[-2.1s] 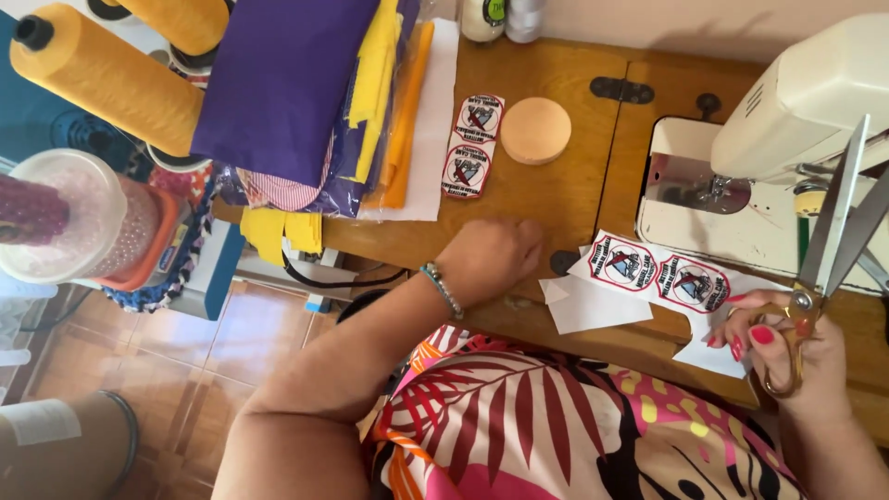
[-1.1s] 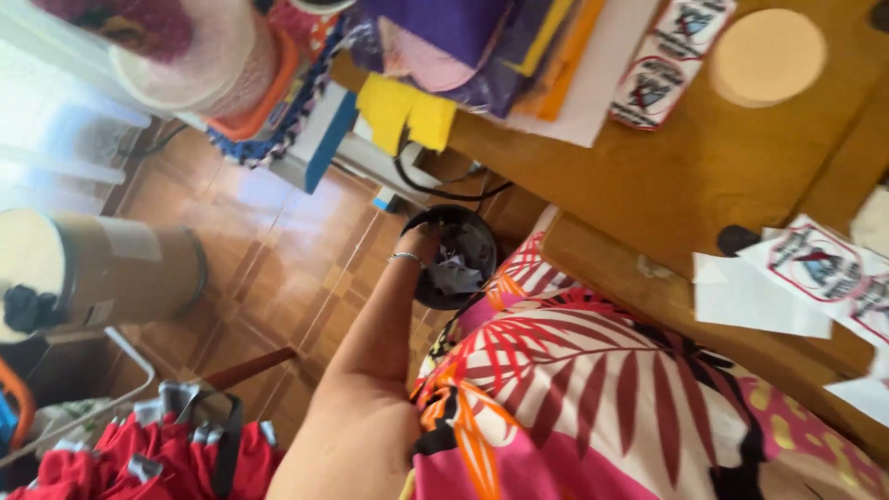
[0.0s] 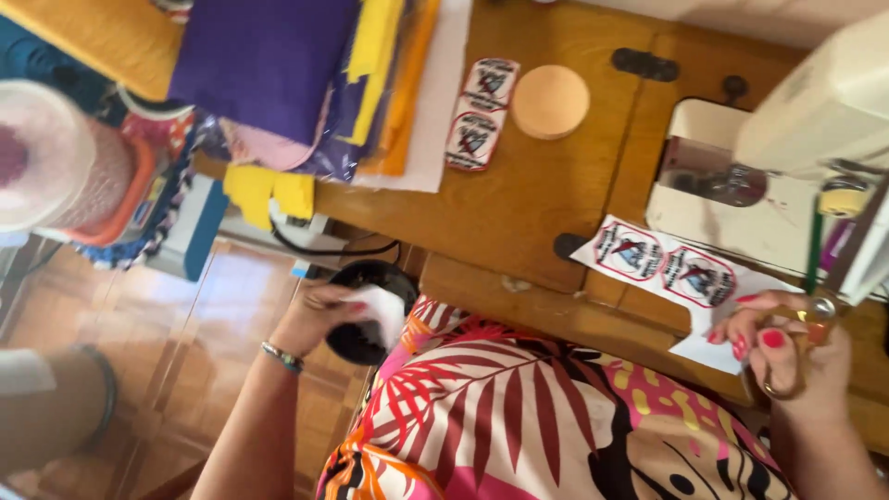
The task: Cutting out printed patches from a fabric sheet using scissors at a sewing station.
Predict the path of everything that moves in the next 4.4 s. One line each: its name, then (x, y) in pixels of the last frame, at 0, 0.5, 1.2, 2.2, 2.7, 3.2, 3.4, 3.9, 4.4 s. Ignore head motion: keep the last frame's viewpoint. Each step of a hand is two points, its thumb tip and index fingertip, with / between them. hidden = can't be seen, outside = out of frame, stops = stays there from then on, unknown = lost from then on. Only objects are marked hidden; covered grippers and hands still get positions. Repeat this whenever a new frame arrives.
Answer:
gold-handled scissors: (825, 306) (828, 301) (791, 294) (610, 194) (524, 223) (396, 314) (324, 331) (303, 340) (315, 344)
white fabric sheet with two printed patches: (678, 272) (681, 267) (661, 259) (571, 209) (553, 184) (525, 177) stops
red-bordered printed patch: (489, 85) (489, 85) (490, 81) (499, 212) (442, 253) (210, 344) (225, 365) (222, 377) (238, 380)
red-bordered printed patch: (474, 140) (474, 140) (484, 139) (480, 300) (445, 319) (271, 383) (280, 393) (272, 403) (284, 405)
left hand: (365, 313)/(369, 305) (392, 313)/(394, 304) (508, 107)/(457, 74) (522, 252)/(498, 203) (449, 245)/(450, 234) (204, 335)/(204, 329) (216, 351)/(220, 359) (211, 365)/(221, 354) (227, 366)/(238, 349)
right hand: (771, 346)/(760, 312) (771, 331)/(767, 299) (737, 320)/(723, 299) (563, 240)/(573, 187) (503, 283)/(513, 236) (408, 356)/(404, 309) (341, 371)/(334, 321) (327, 370)/(305, 331) (339, 374)/(326, 336)

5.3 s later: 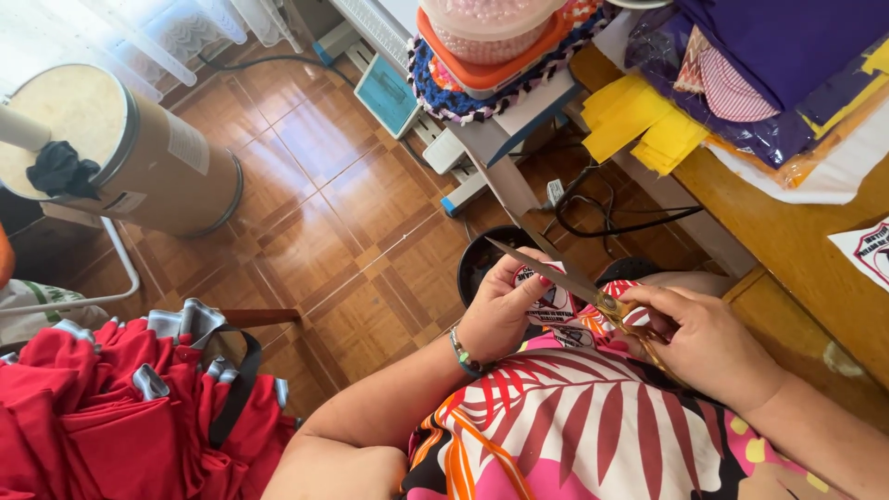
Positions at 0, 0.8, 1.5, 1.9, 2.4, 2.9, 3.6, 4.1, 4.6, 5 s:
gold-handled scissors: (606, 303) (610, 309) (612, 301) (612, 302) (609, 305) (607, 299) (613, 286) (670, 256) (678, 253) (741, 264)
red-bordered printed patch: (547, 293) (544, 306) (551, 297) (548, 297) (533, 298) (535, 297) (522, 292) (576, 271) (599, 316) (564, 287)
red-bordered printed patch: (572, 336) hidden hidden hidden hidden hidden hidden (637, 289) (660, 299) (630, 245)
left hand: (548, 274)/(552, 269) (551, 286)/(555, 281) (559, 278)/(566, 276) (561, 275)/(564, 277) (553, 279)/(556, 284) (556, 273)/(559, 279) (543, 276)/(541, 282) (570, 263)/(571, 254) (620, 332)/(619, 323) (589, 285)/(597, 276)
right hand: (615, 340)/(620, 298) (627, 343)/(627, 301) (627, 344)/(608, 333) (625, 341)/(611, 334) (627, 345)/(617, 339) (617, 336)/(612, 334) (629, 330)/(620, 326) (643, 304)/(661, 261) (676, 310)/(681, 260) (710, 311)/(700, 297)

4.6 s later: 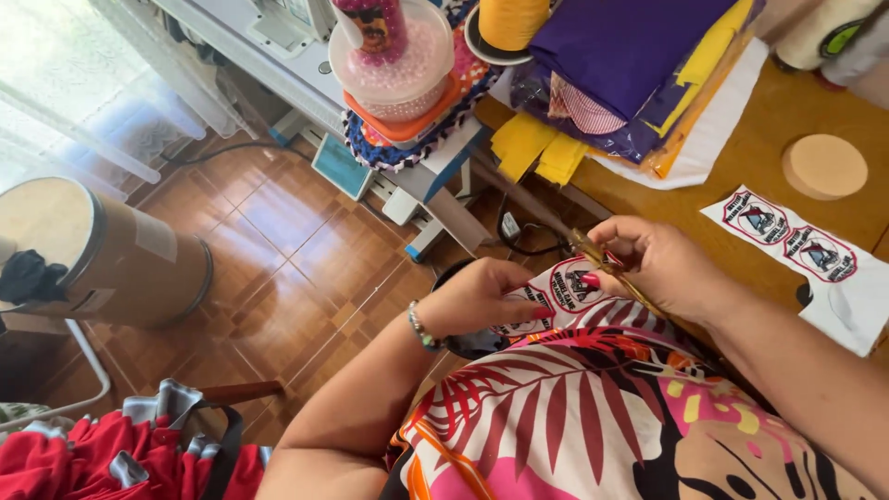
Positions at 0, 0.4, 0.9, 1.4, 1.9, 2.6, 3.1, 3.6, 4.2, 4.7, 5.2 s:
gold-handled scissors: (583, 244) (633, 244) (633, 258) (612, 267) (626, 260) (586, 289) (585, 291) (581, 293) (580, 296) (580, 302) (582, 305)
red-bordered printed patch: (528, 306) (494, 287) (483, 289) (524, 299) (536, 205) (511, 207) (519, 209) (517, 216) (523, 221) (524, 228) (531, 242)
red-bordered printed patch: (575, 283) (538, 242) (526, 237) (588, 308) (547, 263) (523, 270) (530, 273) (523, 280) (522, 284) (513, 289) (503, 289)
left hand: (545, 315)/(546, 309) (512, 280)/(519, 273) (495, 274)/(508, 267) (546, 311)/(553, 281) (546, 269)/(548, 253) (525, 259)/(522, 249) (530, 260)/(531, 254) (532, 266)/(530, 260) (537, 261)/(536, 267) (536, 272)/(532, 274) (520, 280)/(513, 277)
right hand: (592, 291)/(588, 250) (620, 287)/(611, 277) (625, 301)/(614, 287) (591, 315)/(594, 278) (596, 301)/(606, 273) (584, 325)/(574, 299) (580, 321)/(572, 300) (579, 325)/(573, 313) (574, 329)/(568, 316) (583, 337)/(578, 322) (592, 343)/(589, 325)

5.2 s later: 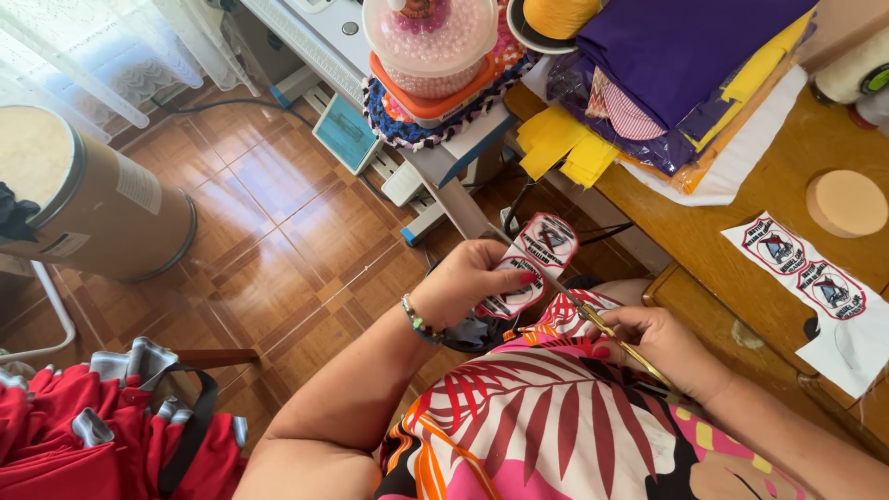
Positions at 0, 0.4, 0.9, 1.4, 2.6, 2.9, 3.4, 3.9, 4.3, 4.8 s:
gold-handled scissors: (586, 311) (585, 299) (587, 294) (586, 293) (591, 300) stops
red-bordered printed patch: (547, 242) (547, 224) (576, 236) (574, 241) (593, 241) (591, 244) (583, 247) (589, 250) (594, 251) (602, 266)
red-bordered printed patch: (513, 286) (512, 269) (526, 264) (526, 267) (532, 267) (531, 265) (527, 265) (531, 271) stops
left hand: (532, 279)/(524, 276) (528, 286)/(540, 277) (546, 257)/(549, 256) (547, 260)/(551, 260) (550, 257)/(550, 265) (548, 257)/(549, 261) (548, 256)/(545, 262) (554, 263)/(551, 268) (553, 269)/(549, 269) (551, 276)/(549, 274)
right hand: (592, 351)/(591, 332) (583, 336)/(582, 318) (578, 330)/(572, 310) (585, 328)/(573, 316) (585, 337)/(575, 318) (584, 336)/(575, 322) (591, 339)/(584, 331) (590, 339)/(580, 325) (591, 341)/(584, 330) (593, 344)/(584, 334)

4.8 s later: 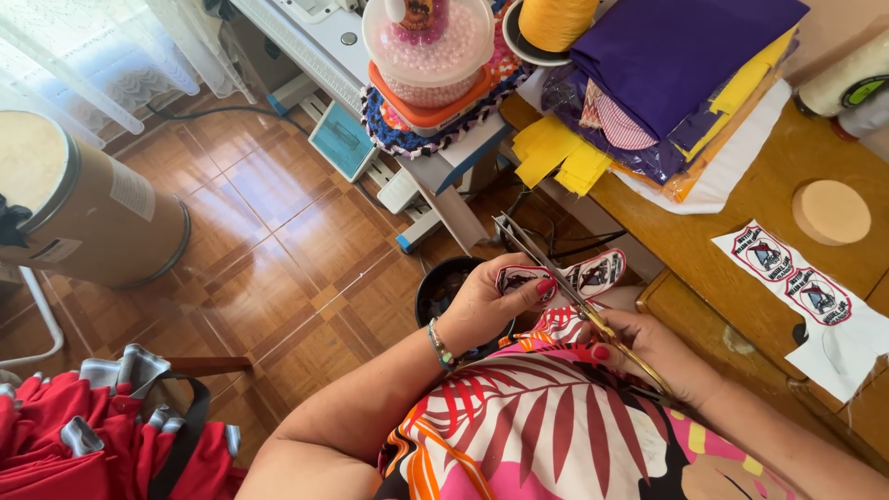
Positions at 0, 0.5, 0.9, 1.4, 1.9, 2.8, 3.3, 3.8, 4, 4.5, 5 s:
gold-handled scissors: (588, 312) (589, 315) (600, 301) (594, 307) (595, 310) (604, 316) (626, 284) (609, 263) (602, 255) (586, 235) (541, 311)
red-bordered printed patch: (597, 274) (592, 276) (573, 240) (601, 287) (597, 294) (573, 316) (577, 336) (506, 295) (534, 295) (523, 275) (463, 277)
red-bordered printed patch: (525, 285) (523, 284) (538, 273) (536, 280) (536, 281) (527, 288) (581, 304) (800, 255) (792, 254) stops
left hand: (547, 283)/(545, 281) (545, 284)/(540, 280) (541, 307)/(550, 292) (539, 285)/(549, 296) (544, 281)/(527, 314) (530, 293)/(510, 318) (567, 329)/(542, 330) (500, 291)/(504, 244) (528, 294)/(519, 221) (531, 287)/(526, 281) (472, 274)/(464, 270)
right hand: (589, 351)/(580, 341) (591, 349)/(585, 342) (598, 341)/(586, 347) (597, 346)/(585, 341) (591, 345)/(589, 336) (600, 353)/(598, 344) (597, 305)/(608, 262) (823, 227)/(830, 226) (708, 235)/(706, 230) (566, 291)/(575, 260) (552, 345)/(540, 318)

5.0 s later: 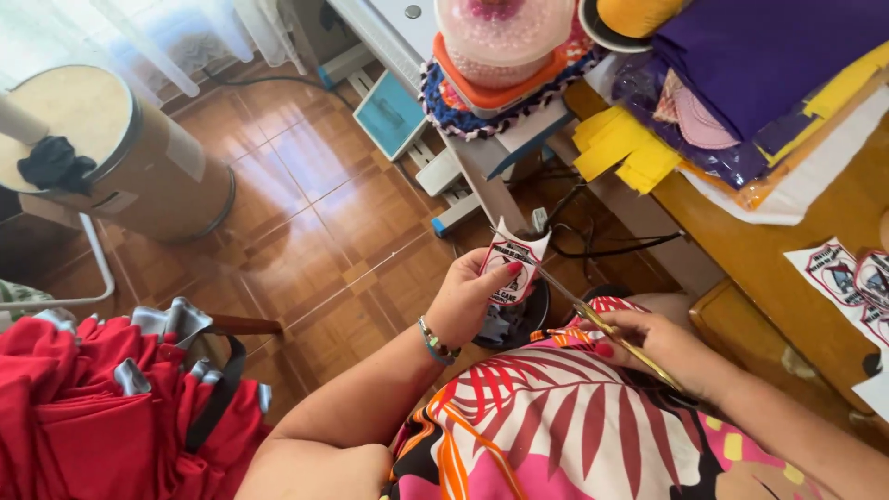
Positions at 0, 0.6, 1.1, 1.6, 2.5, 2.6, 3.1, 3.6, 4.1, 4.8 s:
red-bordered printed patch: (511, 268) (530, 277) (532, 281) (534, 283) (544, 285) (546, 287) (539, 303) (516, 293) (532, 299) (530, 295)
left hand: (520, 265)/(512, 261) (548, 277)/(544, 271) (555, 272)/(547, 264) (556, 273)/(547, 271) (557, 269)/(554, 270) (562, 273)/(558, 273) (551, 283)/(549, 282) (533, 287)/(534, 286) (551, 294)/(554, 294) (554, 294)/(545, 291)
right hand: (595, 347)/(584, 318) (598, 337)/(583, 326) (598, 337)/(586, 331) (594, 339)/(586, 329) (590, 336)/(586, 329) (589, 336)/(583, 325) (590, 335)/(593, 341) (614, 353)/(611, 358) (607, 351)/(602, 350) (606, 355)/(604, 348)

